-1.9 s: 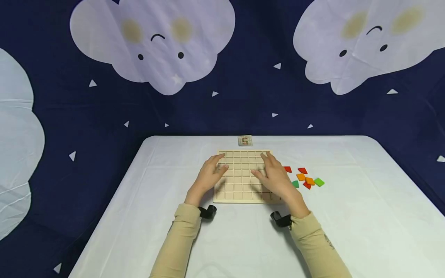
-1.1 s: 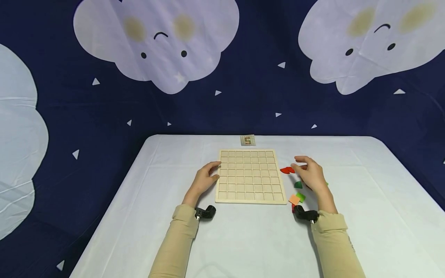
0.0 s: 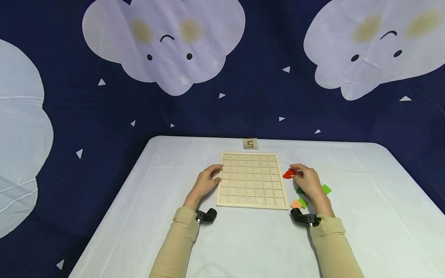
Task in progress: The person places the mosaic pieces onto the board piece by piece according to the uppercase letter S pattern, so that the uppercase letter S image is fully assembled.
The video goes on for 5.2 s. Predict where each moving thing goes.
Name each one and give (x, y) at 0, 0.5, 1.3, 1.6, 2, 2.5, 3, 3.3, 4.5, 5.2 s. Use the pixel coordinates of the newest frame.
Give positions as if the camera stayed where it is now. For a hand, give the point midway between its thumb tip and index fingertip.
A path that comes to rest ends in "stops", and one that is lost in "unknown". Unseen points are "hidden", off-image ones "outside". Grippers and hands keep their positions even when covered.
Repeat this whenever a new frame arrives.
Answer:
red quarter-circle mosaic piece: (292, 172) (285, 173) (284, 172) (284, 171) (286, 170) (288, 161) (266, 155) (261, 156) (256, 163) (257, 164)
right hand: (294, 171) (289, 168) (286, 169) (284, 168) (287, 167) (289, 158) (265, 151) (261, 155) (256, 161) (294, 147)

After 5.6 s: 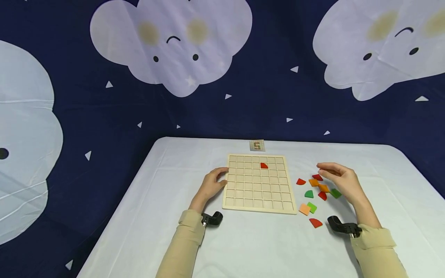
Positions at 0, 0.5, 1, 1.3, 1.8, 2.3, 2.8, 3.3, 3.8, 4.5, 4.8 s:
orange square mosaic piece: (324, 188) (323, 188) (323, 188) (324, 167) (282, 152) (258, 152) (255, 160) (255, 165) stops
right hand: (320, 168) (325, 184) (325, 185) (326, 167) (282, 152) (258, 153) (256, 159) (256, 164) (255, 164) (263, 150) (288, 146)

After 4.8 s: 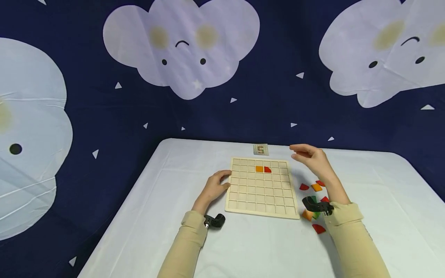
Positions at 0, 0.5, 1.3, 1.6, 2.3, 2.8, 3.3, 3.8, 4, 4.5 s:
red quarter-circle mosaic piece: (304, 187) (304, 187) (304, 187) (303, 187) (303, 184) (304, 186) (301, 185) (296, 166) (280, 160) (254, 160)
right hand: (292, 151) (305, 174) (303, 187) (301, 186) (301, 183) (302, 185) (301, 184) (297, 165) (281, 160) (254, 158)

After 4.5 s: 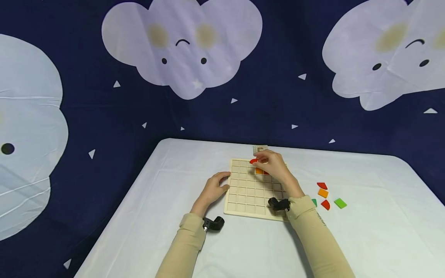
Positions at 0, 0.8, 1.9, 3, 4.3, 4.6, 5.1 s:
red quarter-circle mosaic piece: (254, 161) (251, 169) stops
light green square mosaic piece: (340, 203) (340, 203) (340, 203) (340, 203) (341, 202) (342, 202) (337, 182)
right hand: (254, 160) (251, 169) (250, 168) (304, 157) (340, 199) (342, 200) (337, 180)

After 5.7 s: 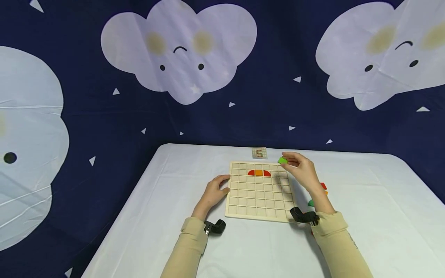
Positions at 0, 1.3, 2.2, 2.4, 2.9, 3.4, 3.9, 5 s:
light green square mosaic piece: (282, 161) (252, 175) (251, 179) stops
right hand: (283, 159) (252, 174) (249, 176) (251, 170) (294, 156) (319, 164) (321, 167) (326, 178)

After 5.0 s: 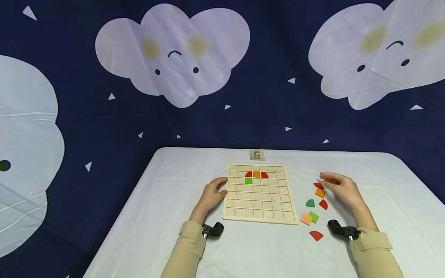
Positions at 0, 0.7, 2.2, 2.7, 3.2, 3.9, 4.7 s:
red quarter-circle mosaic piece: (319, 185) (318, 184) (269, 164) (256, 173) (249, 182) (248, 187) (250, 188)
right hand: (323, 178) (321, 183) (270, 163) (256, 173) (249, 183) (248, 186) (265, 166)

